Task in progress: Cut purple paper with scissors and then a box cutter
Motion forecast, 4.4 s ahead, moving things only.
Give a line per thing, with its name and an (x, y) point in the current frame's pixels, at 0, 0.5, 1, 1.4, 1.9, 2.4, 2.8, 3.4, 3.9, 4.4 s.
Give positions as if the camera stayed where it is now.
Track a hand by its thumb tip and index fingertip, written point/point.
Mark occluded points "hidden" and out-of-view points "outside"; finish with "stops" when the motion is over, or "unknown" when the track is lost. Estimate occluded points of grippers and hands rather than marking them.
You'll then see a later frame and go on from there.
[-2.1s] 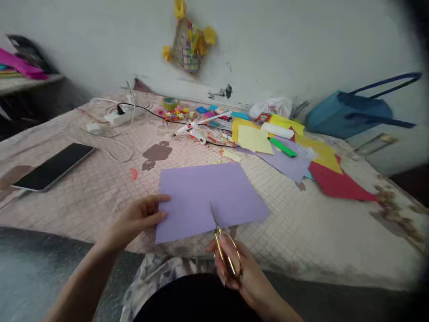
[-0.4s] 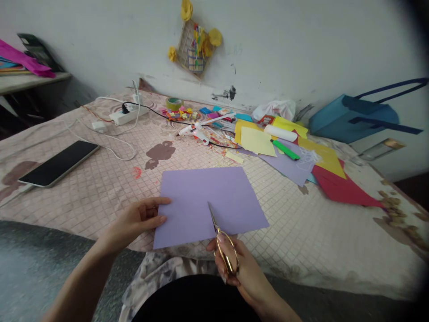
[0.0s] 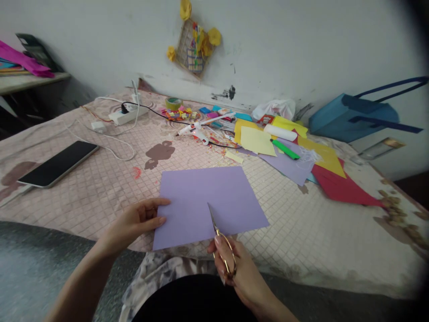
gold-handled scissors: (220, 240) (259, 268) (232, 230) (232, 238) (226, 233) (223, 234) (222, 235) (222, 235) (222, 232) (220, 228)
purple paper sheet: (200, 205) (198, 204) (196, 205) (194, 206) (198, 215) (199, 218) (198, 218) (198, 219) stops
left hand: (168, 219)/(170, 203) (165, 217)/(169, 201) (164, 217)/(168, 200) (161, 218)/(167, 200) (167, 229)/(173, 207) (166, 236)/(172, 212) (166, 236)/(173, 211) (166, 235)/(172, 210) (164, 237)/(174, 211) (163, 238)/(172, 212)
right hand: (217, 232)/(211, 250) (259, 256)/(241, 286) (235, 217)/(222, 245) (233, 224)/(221, 256) (225, 219)/(221, 247) (219, 224)/(210, 246) (218, 226)/(212, 248) (217, 227)/(215, 251) (218, 220)/(212, 245) (215, 217)/(205, 237)

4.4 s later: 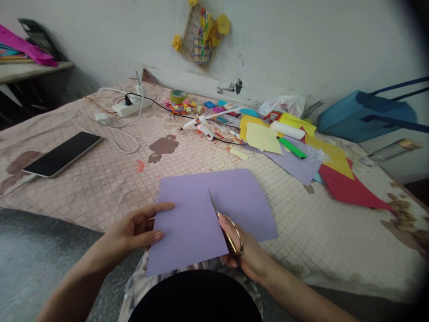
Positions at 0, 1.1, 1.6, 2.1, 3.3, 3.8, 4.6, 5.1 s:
gold-handled scissors: (224, 224) hidden (220, 211) (221, 209) hidden (213, 195) (211, 192) (209, 191)
purple paper sheet: (199, 217) (199, 221) (198, 220) (196, 222) (190, 219) (188, 220) (185, 217) (184, 218)

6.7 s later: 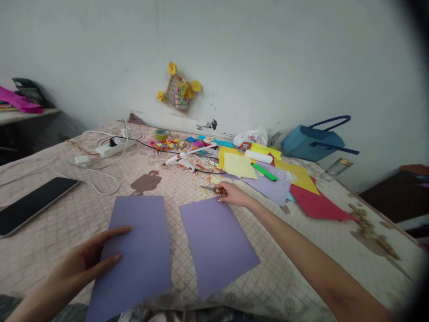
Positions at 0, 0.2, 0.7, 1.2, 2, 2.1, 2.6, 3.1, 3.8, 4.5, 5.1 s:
gold-handled scissors: (217, 190) (219, 193) (273, 177) (267, 169) (245, 181) (239, 186) stops
purple paper sheet: (137, 249) (136, 247) (151, 234) (184, 212) (189, 204) (189, 205) (186, 202) (186, 198) (187, 197) (214, 181) (234, 168)
purple paper half-sheet: (217, 241) (215, 243) (233, 193) (245, 161) stops
left hand: (121, 254)/(128, 231) (120, 252)/(127, 230) (140, 234)/(147, 216) (177, 209)/(180, 196) (179, 198)/(179, 191) (177, 198)/(178, 190) (173, 197)/(172, 190) (177, 220)/(176, 221) (158, 215)/(161, 201) (156, 198)/(159, 197) (207, 203)/(218, 196)
right hand: (216, 195)/(214, 190) (218, 197)/(215, 192) (262, 179)/(261, 179) (255, 169)/(257, 168) (242, 182)/(241, 180) (234, 184)/(232, 181) (206, 222)/(195, 216) (204, 211)/(203, 210) (209, 206)/(203, 204) (222, 192)/(222, 188) (243, 182)/(246, 178)

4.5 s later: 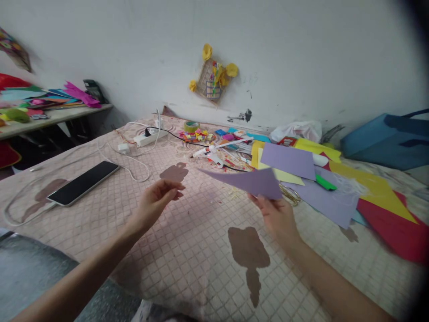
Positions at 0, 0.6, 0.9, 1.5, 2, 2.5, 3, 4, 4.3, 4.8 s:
purple paper sheet: (248, 182) (277, 168) (285, 166) (281, 165) (243, 202) (232, 226) (228, 212) (231, 225) (228, 228) (223, 222)
left hand: (182, 193)/(185, 191) (238, 206)/(250, 200) (236, 188)/(241, 188) (188, 174)/(188, 176) (181, 188)/(182, 182) (210, 246)/(227, 240) (217, 235)/(214, 239) (201, 243)/(208, 248) (196, 231)/(204, 235) (205, 227)/(208, 213)
right hand: (259, 197)/(259, 191) (289, 188)/(293, 183) (298, 187)/(302, 181) (294, 187)/(299, 180) (275, 222)/(273, 215) (258, 245)/(249, 238) (251, 232)/(252, 233) (283, 194)/(287, 193) (288, 198)/(289, 191) (292, 207)/(287, 199)

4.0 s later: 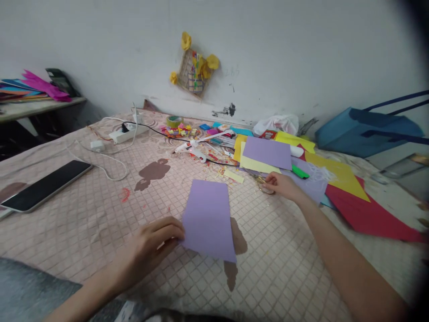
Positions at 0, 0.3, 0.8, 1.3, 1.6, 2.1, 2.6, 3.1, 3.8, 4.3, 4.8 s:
gold-handled scissors: (265, 184) (265, 184) (266, 186) (257, 225) (254, 237) (236, 236) (233, 234) (231, 233) (228, 230) (223, 232) (218, 232)
purple paper sheet: (209, 217) (206, 220) (202, 216) (200, 206) (197, 198) (197, 199) stops
left hand: (178, 237)/(185, 241) (173, 227)/(182, 229) (182, 222)/(188, 208) (187, 202)/(193, 187) (181, 197)/(187, 181) (179, 199)/(186, 182) (178, 200)/(187, 183) (178, 200)/(186, 183) (177, 201)/(185, 182) (176, 203)/(186, 184) (176, 204)/(186, 185)
right hand: (263, 185)/(267, 184) (267, 188)/(268, 182) (270, 196)/(265, 189) (251, 233)/(252, 227) (251, 242)/(255, 250) (234, 236)/(240, 250) (232, 232)/(238, 249) (231, 228)/(237, 246) (229, 234)/(241, 245) (224, 228)/(233, 245) (224, 225)/(230, 246)

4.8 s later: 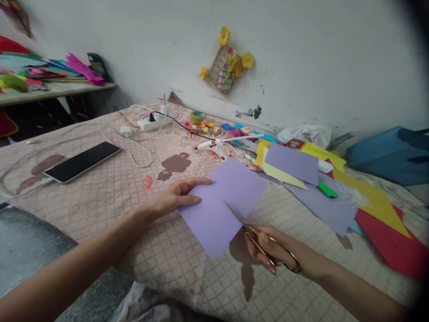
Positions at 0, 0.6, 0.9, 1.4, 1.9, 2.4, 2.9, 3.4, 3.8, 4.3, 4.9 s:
gold-handled scissors: (261, 241) (258, 237) (255, 244) (254, 244) (249, 240) (281, 261) (262, 246) (255, 244) (249, 244) (245, 241) (239, 239)
purple paper sheet: (223, 203) (222, 204) (216, 212) (218, 214) (217, 210) (213, 212) (213, 220) (213, 224) (212, 228) (211, 224) (209, 220)
left hand: (202, 201)/(212, 183) (202, 199)/(211, 185) (202, 191)/(209, 183) (202, 195)/(210, 185) (202, 190)/(209, 185) (201, 191)/(208, 184) (202, 196)/(210, 188) (203, 201)/(212, 191) (204, 202)/(212, 193) (201, 200)/(210, 191) (201, 204)/(211, 190)
right hand: (256, 233)/(255, 256) (252, 237)/(256, 253) (249, 243)/(255, 259) (243, 236)/(251, 258) (239, 237)/(247, 255) (277, 260)/(279, 279) (256, 246)/(261, 267) (244, 238)/(248, 261) (238, 236)/(242, 257) (236, 235)/(239, 253) (232, 238)/(238, 253)

